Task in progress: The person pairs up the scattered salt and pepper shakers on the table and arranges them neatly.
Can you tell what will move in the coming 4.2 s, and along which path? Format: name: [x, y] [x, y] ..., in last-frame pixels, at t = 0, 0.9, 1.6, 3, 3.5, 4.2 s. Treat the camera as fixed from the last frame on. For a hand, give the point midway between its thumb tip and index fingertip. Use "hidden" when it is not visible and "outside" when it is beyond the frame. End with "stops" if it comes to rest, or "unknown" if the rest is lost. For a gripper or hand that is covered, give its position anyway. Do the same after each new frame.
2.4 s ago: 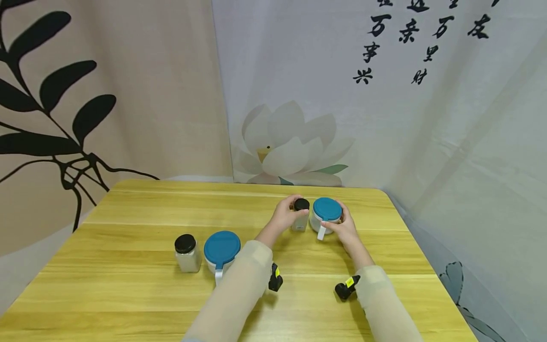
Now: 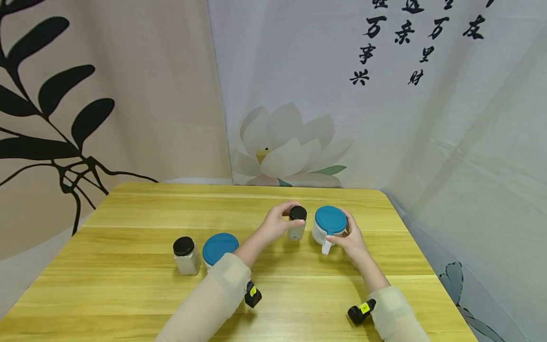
small shaker with black cap: [297, 223] [299, 229] [295, 236] [285, 242] [283, 244] [281, 246]
seasoning jar with blue lid: [329, 226] [329, 230] [328, 234] [324, 242] [320, 244] [317, 247]
left hand: [298, 213] [301, 221] [296, 227] [285, 232] [283, 236] [282, 237]
right hand: [328, 222] [327, 226] [326, 231] [321, 239] [319, 241] [316, 244]

